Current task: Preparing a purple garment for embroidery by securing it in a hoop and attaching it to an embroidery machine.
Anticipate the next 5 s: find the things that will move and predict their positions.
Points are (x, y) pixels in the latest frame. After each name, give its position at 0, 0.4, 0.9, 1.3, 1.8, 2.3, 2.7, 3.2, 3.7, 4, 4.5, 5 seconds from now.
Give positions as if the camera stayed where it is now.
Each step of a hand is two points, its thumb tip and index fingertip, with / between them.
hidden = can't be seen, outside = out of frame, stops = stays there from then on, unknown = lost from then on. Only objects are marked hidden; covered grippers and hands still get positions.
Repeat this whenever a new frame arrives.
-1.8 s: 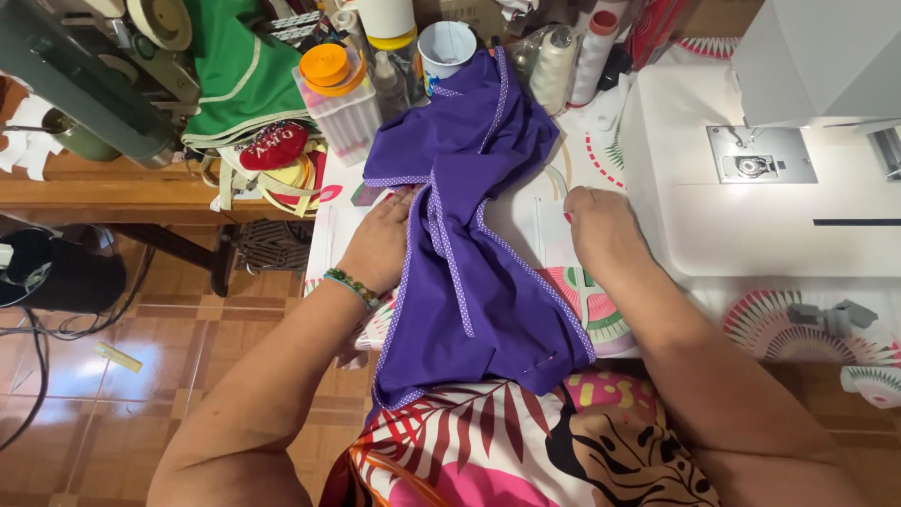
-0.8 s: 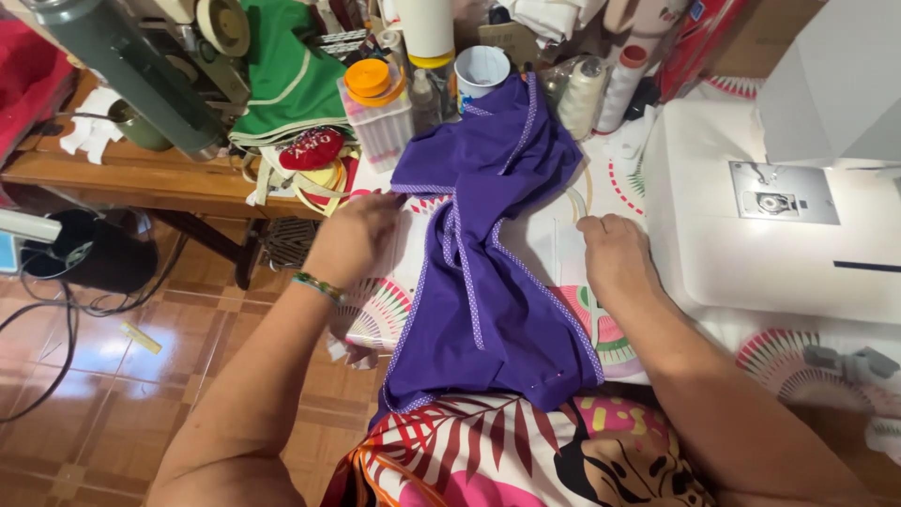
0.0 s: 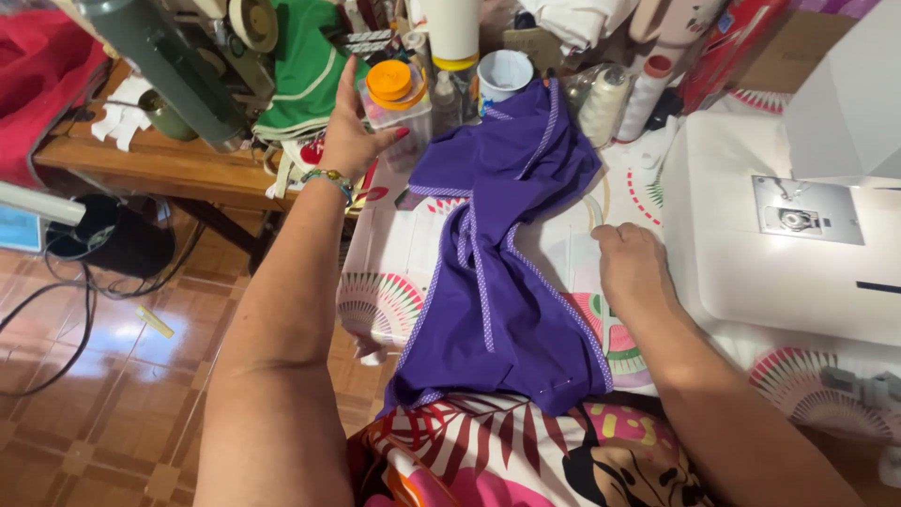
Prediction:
purple garment with dotted trim: (496, 259) (496, 259) (496, 259) (496, 259) (496, 259) (503, 288) (517, 290) (529, 267) (525, 258) (522, 259) (524, 257) (512, 274)
clear plastic container with orange lid: (398, 115) (363, 163) (365, 206) stops
left hand: (402, 134)/(350, 53) (379, 184)/(292, 103) (375, 221)/(287, 158) (374, 234)/(278, 187) (446, 288)/(424, 244) (469, 255)/(473, 257) (484, 267)/(477, 152) (433, 152)/(441, 158) (462, 164)/(473, 167) (467, 177)/(463, 132) (472, 163)/(480, 132) (541, 230)/(565, 203)
right hand: (615, 243)/(591, 235) (624, 257)/(597, 235) (604, 230)/(598, 234) (612, 230)/(607, 226) (532, 281)/(536, 254) (555, 257)/(545, 240) (635, 200)/(613, 183) (614, 194)/(619, 181) (592, 149)/(584, 133) (598, 186)/(579, 132) (602, 185)/(622, 138) (601, 185)/(615, 141)

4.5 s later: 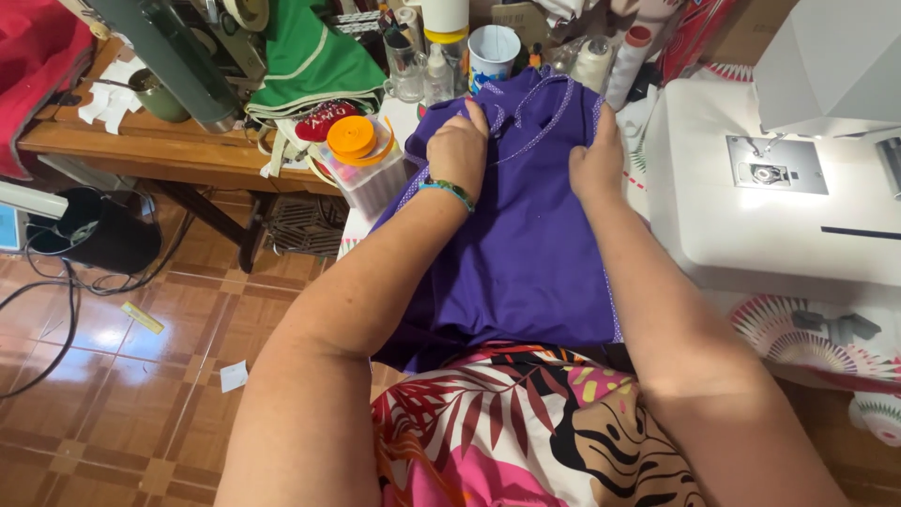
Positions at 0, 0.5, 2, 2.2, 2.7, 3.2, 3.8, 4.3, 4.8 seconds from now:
purple garment with dotted trim: (514, 225) (503, 238) (495, 227) (494, 221) (503, 205) stops
left hand: (463, 133)/(469, 102) (531, 182)/(553, 155) (526, 245)/(536, 210) (528, 244)/(539, 206) (534, 241)/(540, 209) (534, 240)/(550, 199) stops
right hand: (586, 148)/(603, 101) (585, 150)/(597, 106) (520, 168)/(539, 142) (546, 120)/(543, 109) (578, 65)/(574, 54) (560, 173)/(535, 137) (553, 131)/(548, 119) (542, 165)/(542, 151) (551, 189)/(542, 158)

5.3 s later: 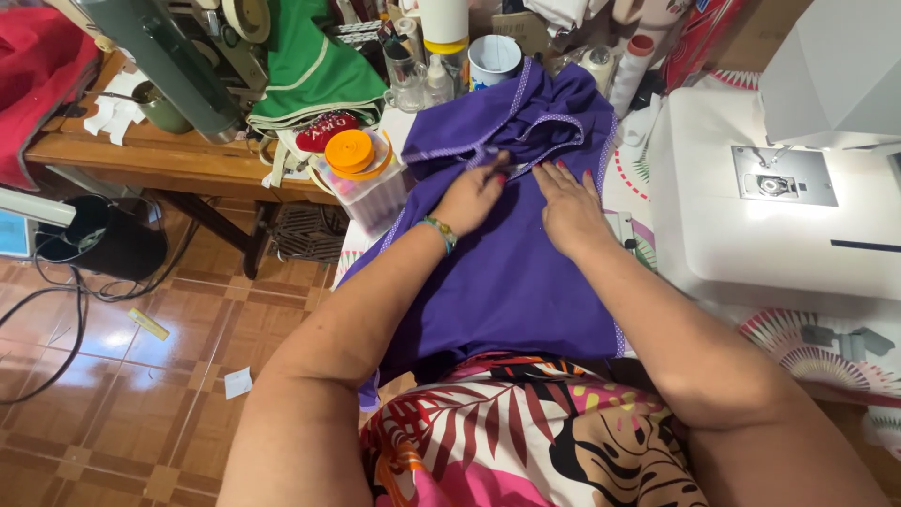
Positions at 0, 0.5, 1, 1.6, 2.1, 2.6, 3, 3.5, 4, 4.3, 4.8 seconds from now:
purple garment with dotted trim: (507, 223) (506, 222) (504, 222) (505, 225) (502, 227) (503, 225) (503, 226) (505, 225) (505, 235) (508, 237) (506, 242)
left hand: (501, 177)/(511, 159) (487, 164)/(501, 145) (501, 177)/(521, 162) (491, 175)/(521, 163) (474, 167)/(485, 155) (475, 165)/(488, 153) (468, 176)/(487, 165) (474, 173)/(479, 172) (514, 218)/(517, 175) (514, 219)/(514, 172) (517, 228)/(514, 174)

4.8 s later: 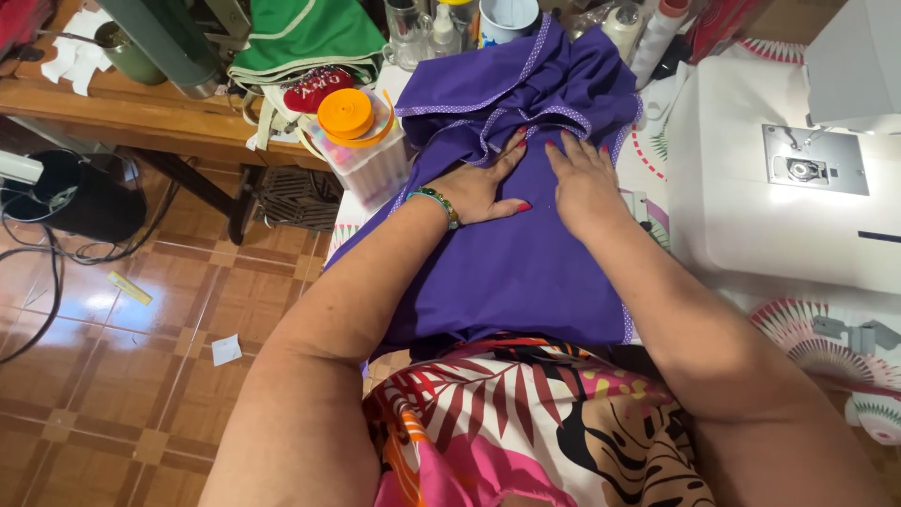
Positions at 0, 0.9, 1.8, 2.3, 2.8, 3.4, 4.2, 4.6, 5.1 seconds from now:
purple garment with dotted trim: (512, 220) (510, 221) (530, 193) stops
white inner embroidery hoop: hidden hidden hidden hidden (612, 218) (548, 219) (538, 212) stops
left hand: (527, 206)/(525, 146) (527, 219)/(523, 146) (533, 210)/(528, 140) (534, 210)/(530, 139) stops
right hand: (566, 178)/(551, 145) (550, 243)/(563, 183) unknown

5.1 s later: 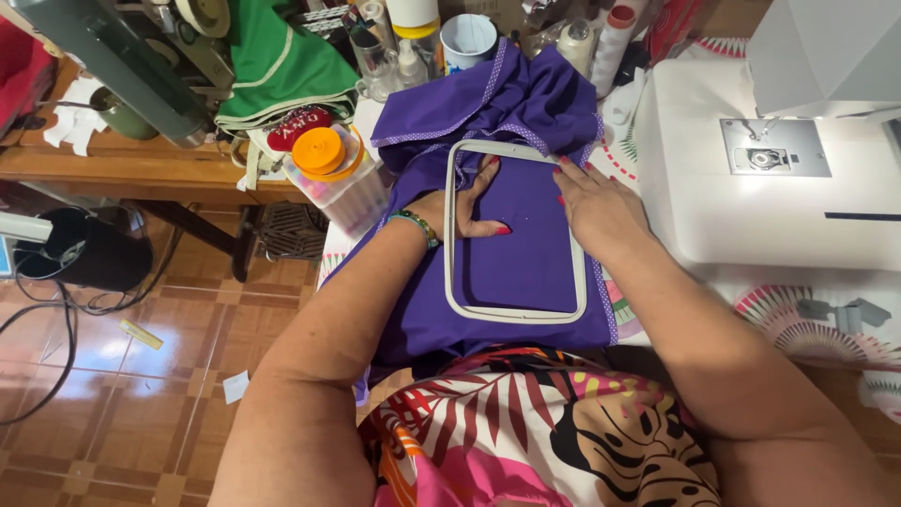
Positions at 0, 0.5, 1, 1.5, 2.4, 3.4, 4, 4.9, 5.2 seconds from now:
left hand: (506, 228)/(497, 158) (491, 181)/(498, 150) (454, 157)/(471, 127) (462, 170)/(476, 140) (462, 169)/(465, 165) (444, 191)/(442, 181) (436, 167)/(439, 164) (470, 183)/(461, 159) (514, 272)/(523, 222)
right hand: (569, 197)/(562, 176) (572, 197)/(564, 178) (572, 198)/(564, 178) (571, 197)/(563, 177) (571, 195)/(563, 178) (569, 195)/(562, 186) (570, 198)/(566, 192) stops

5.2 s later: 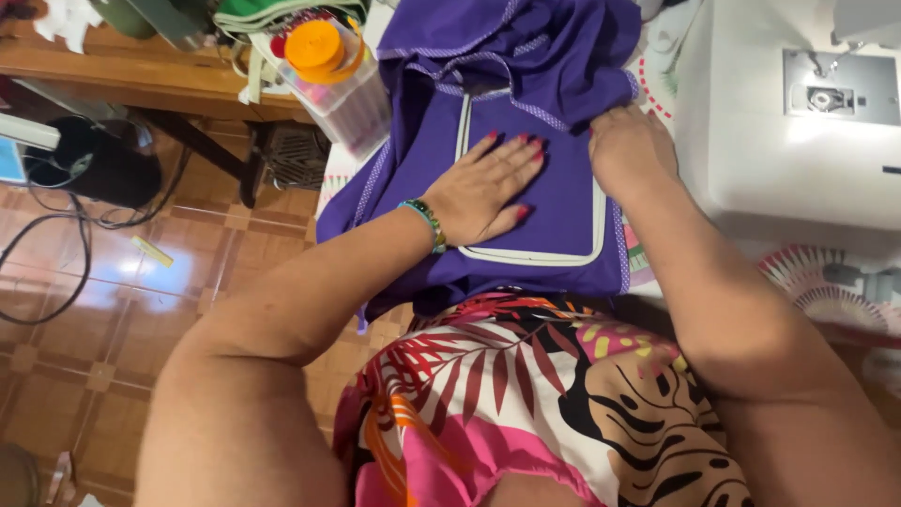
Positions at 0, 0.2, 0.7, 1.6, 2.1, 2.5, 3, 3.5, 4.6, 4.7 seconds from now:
left hand: (527, 210)/(542, 156) (531, 274)/(567, 205) (536, 269)/(574, 208) (571, 314)/(595, 257) (522, 219)/(524, 190) (467, 168)/(465, 133) stops
right hand: (598, 130)/(597, 129) (599, 135)/(598, 132) (599, 137)/(598, 135) (598, 134)/(597, 133) (612, 88)/(611, 93) (606, 212)/(625, 205) (594, 203)/(617, 219) (588, 191)/(611, 204) (608, 135)/(613, 142) (615, 135)/(621, 141)

